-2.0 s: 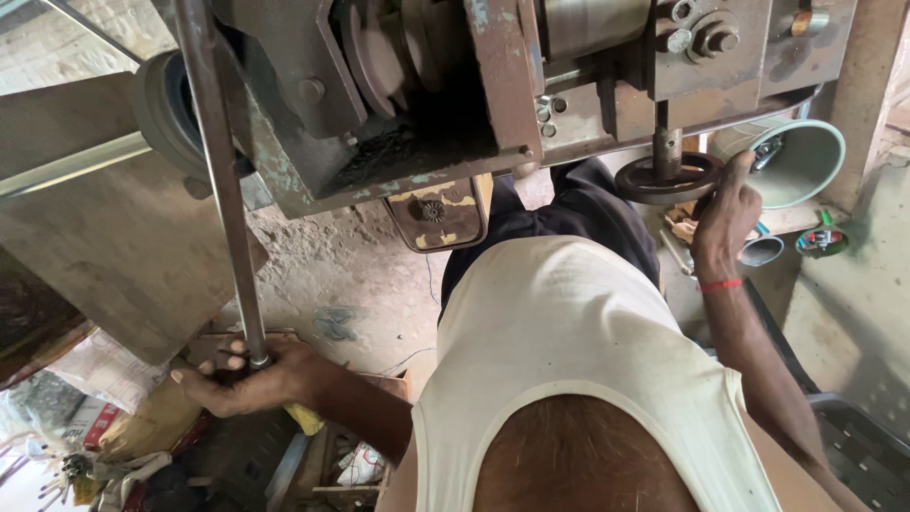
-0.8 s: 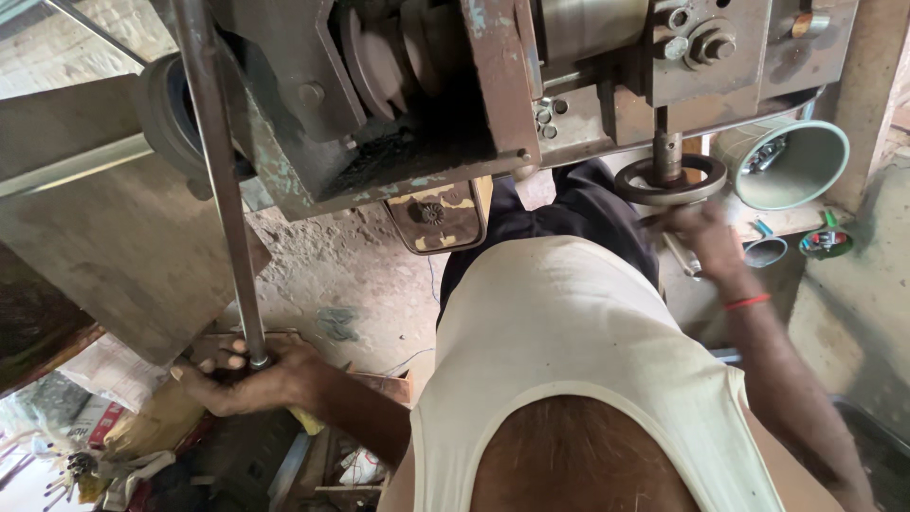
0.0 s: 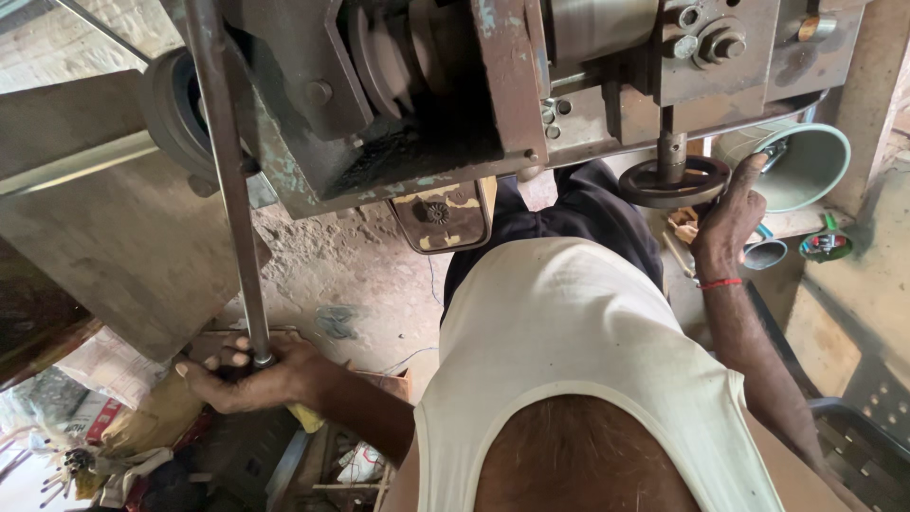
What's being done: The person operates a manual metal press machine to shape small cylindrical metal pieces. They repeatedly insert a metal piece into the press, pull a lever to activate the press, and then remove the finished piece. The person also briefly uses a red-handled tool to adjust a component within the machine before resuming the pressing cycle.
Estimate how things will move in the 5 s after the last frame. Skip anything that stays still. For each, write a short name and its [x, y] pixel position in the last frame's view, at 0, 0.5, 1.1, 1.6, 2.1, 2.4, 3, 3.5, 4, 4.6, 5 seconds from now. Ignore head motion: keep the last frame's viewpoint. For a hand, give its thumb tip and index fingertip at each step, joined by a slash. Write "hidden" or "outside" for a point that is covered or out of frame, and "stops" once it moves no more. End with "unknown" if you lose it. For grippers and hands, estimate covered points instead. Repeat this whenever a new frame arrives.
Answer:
left hand: [207, 377]/[189, 366] [211, 386]/[194, 361] [240, 350]/[200, 369] [192, 377]/[213, 367] [191, 379]/[211, 363] [185, 380]/[211, 371] [184, 378]/[208, 367] [200, 380]/[223, 362] [283, 360]/[210, 372] [192, 378]/[209, 365] [187, 374]/[216, 370]
right hand: [764, 158]/[702, 165] [646, 200]/[653, 191] [657, 201]/[652, 184] [693, 197]/[683, 190] [759, 167]/[702, 172] [770, 162]/[705, 166] [657, 196]/[654, 192] [686, 192]/[673, 182] [665, 189]/[658, 180] [769, 163]/[707, 168] [758, 167]/[706, 170]

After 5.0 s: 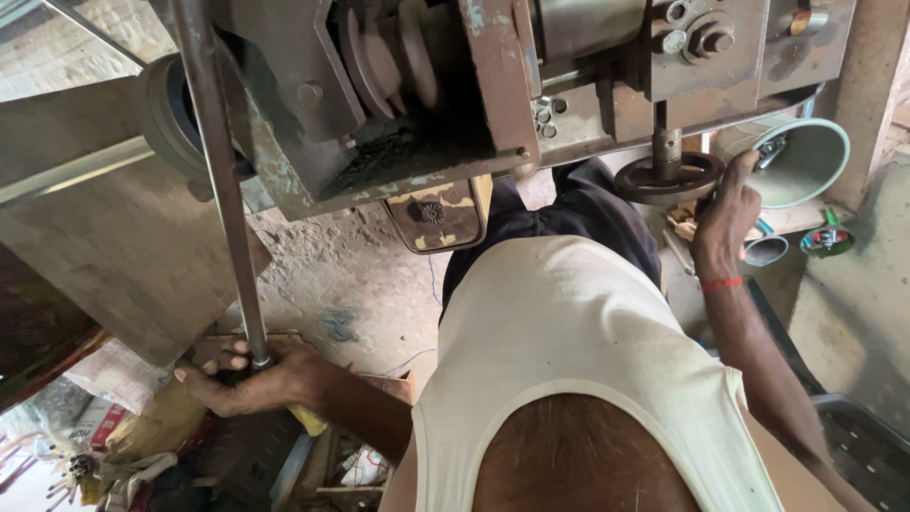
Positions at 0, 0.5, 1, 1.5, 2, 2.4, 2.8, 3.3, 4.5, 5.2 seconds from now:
left hand: [184, 377]/[213, 372] [180, 380]/[207, 371] [281, 358]/[204, 373] [228, 351]/[183, 362] [182, 378]/[212, 368] [186, 383]/[214, 372] [253, 394]/[186, 367] [268, 353]/[205, 371] [184, 384]/[211, 371] [193, 396]/[184, 364]
right hand: [751, 160]/[700, 164] [695, 202]/[691, 198] [626, 200]/[620, 188] [643, 196]/[641, 195] [766, 155]/[700, 160] [696, 179]/[671, 196] [709, 192]/[693, 187] [633, 193]/[637, 177] [766, 153]/[701, 154] [674, 207]/[664, 209]

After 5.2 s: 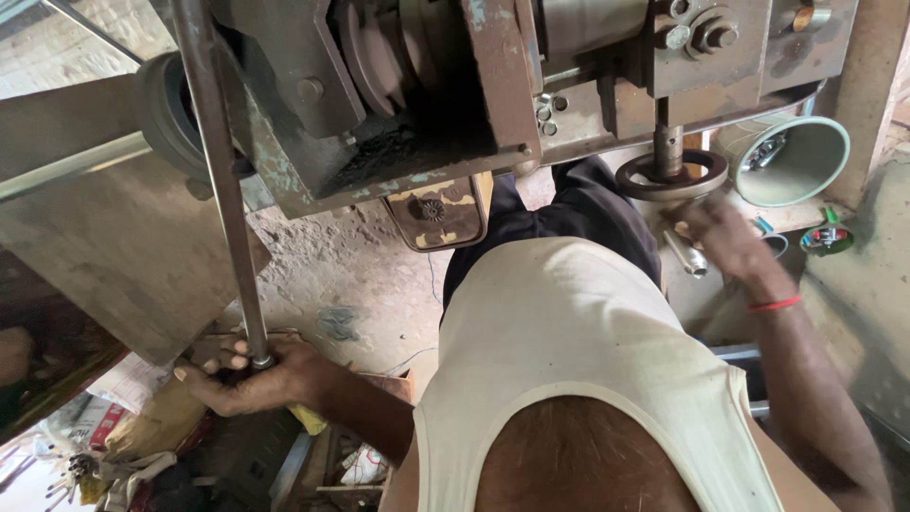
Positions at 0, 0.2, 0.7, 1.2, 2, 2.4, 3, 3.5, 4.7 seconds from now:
left hand: [190, 396]/[181, 363] [250, 345]/[198, 378] [182, 378]/[210, 372] [182, 378]/[210, 373] [223, 345]/[182, 361] [267, 372]/[185, 364] [230, 379]/[197, 362] [183, 387]/[197, 367] [190, 378]/[209, 365]
right hand: [675, 205]/[665, 208] [637, 194]/[632, 182] [685, 197]/[677, 174] [743, 160]/[693, 161] [695, 176]/[673, 193] [698, 195]/[690, 190] [626, 207]/[615, 219] [690, 185]/[658, 186] [697, 192]/[688, 189]

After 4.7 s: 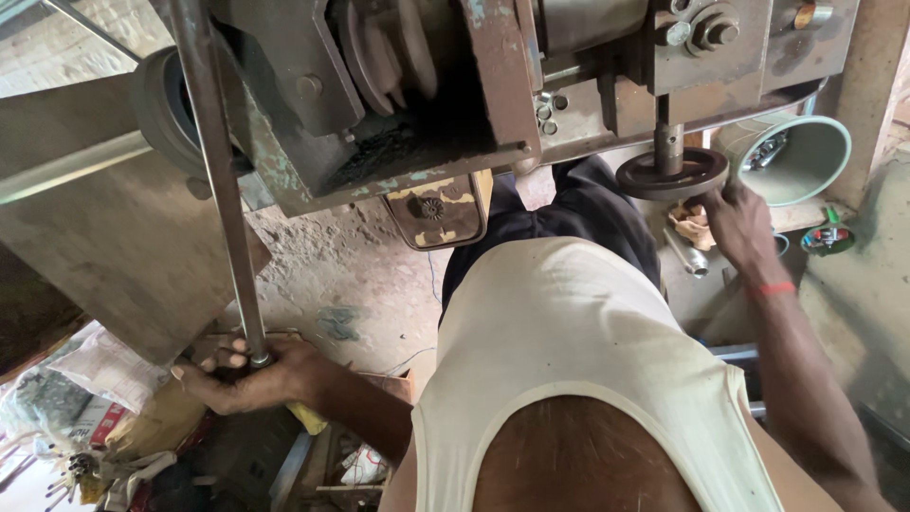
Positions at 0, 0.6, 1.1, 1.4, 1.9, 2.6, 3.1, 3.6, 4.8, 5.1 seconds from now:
left hand: [191, 379]/[211, 366] [179, 383]/[204, 367] [226, 349]/[187, 365] [190, 378]/[207, 367] [234, 352]/[194, 366] [226, 357]/[187, 370] [178, 379]/[207, 367] [198, 377]/[201, 368] [192, 384]/[208, 369] [267, 335]/[208, 383]
right hand: [698, 192]/[690, 190] [624, 214]/[615, 207] [662, 183]/[649, 207] [766, 149]/[704, 153] [760, 156]/[703, 171] [631, 204]/[624, 191] [682, 203]/[668, 201] [745, 161]/[697, 165] [702, 205]/[691, 204] [669, 192]/[667, 178]

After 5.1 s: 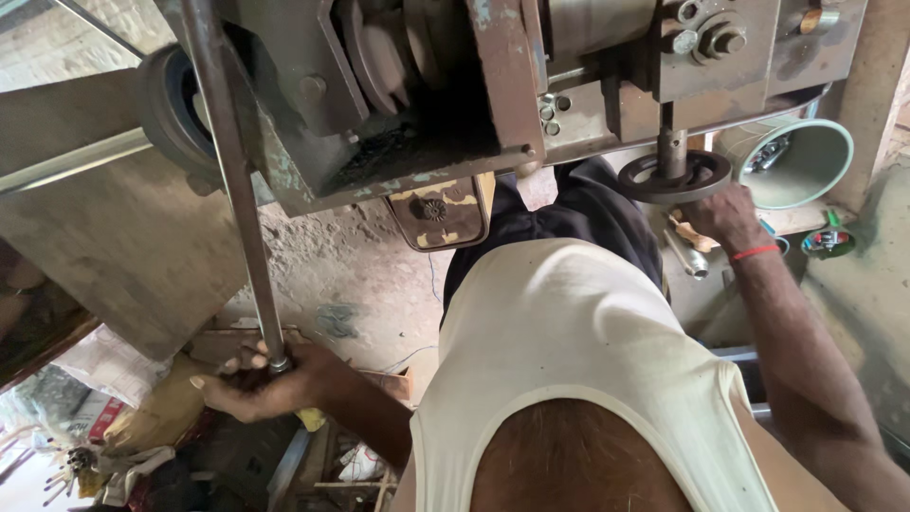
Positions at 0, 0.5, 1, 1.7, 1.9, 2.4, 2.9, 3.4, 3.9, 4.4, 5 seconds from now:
long steel lever: [237, 178] [228, 176] [228, 174] [233, 177] [224, 177] [238, 176] [227, 177] [227, 176] [228, 177] [212, 172] [230, 170]
left hand: [269, 332]/[210, 379] [201, 389]/[195, 360] [196, 389]/[196, 362] [202, 385]/[200, 361] [291, 373]/[214, 367] [264, 335]/[206, 375] [181, 381]/[204, 364] [188, 381]/[212, 365] [187, 375]/[216, 368] [193, 385]/[196, 366] [202, 369]/[225, 361]
right hand: [674, 191]/[672, 177] [689, 182]/[682, 168] [767, 158]/[708, 157] [646, 195]/[648, 223] [664, 180]/[657, 179] [675, 194]/[673, 175] [662, 181]/[668, 168] [763, 156]/[707, 156] [762, 147]/[709, 170] [710, 186]/[697, 191] [626, 215]/[612, 210]

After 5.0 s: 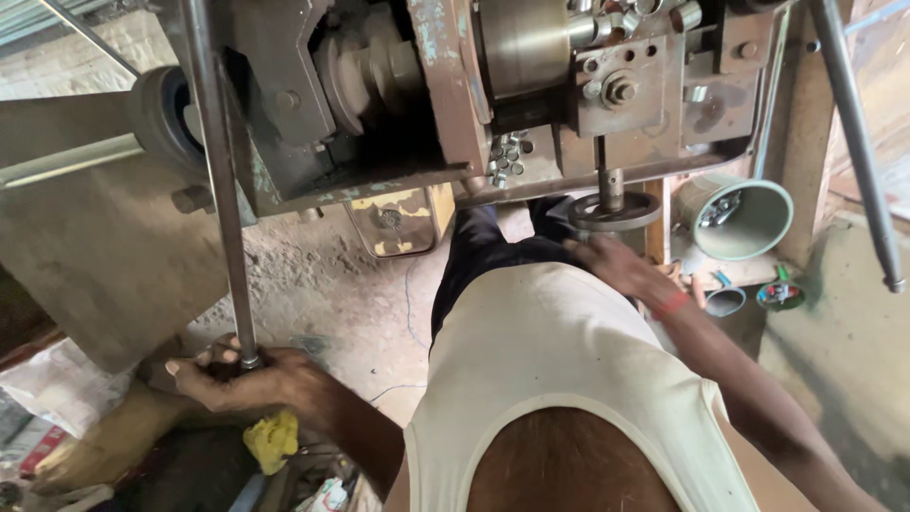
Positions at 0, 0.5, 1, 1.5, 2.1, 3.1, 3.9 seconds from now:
long steel lever: [222, 178] [256, 216] [285, 236] [292, 232] [297, 235] [292, 238] [301, 238]
left hand: [167, 368]/[192, 364] [282, 332]/[283, 311] [312, 323]/[308, 302] [316, 317]/[317, 301] [316, 314]/[320, 302] [312, 316]/[318, 304] [320, 322]/[321, 311]
right hand: [590, 247]/[578, 243] [660, 197]/[695, 191] [679, 49]/outside [674, 27]/outside outside outside outside

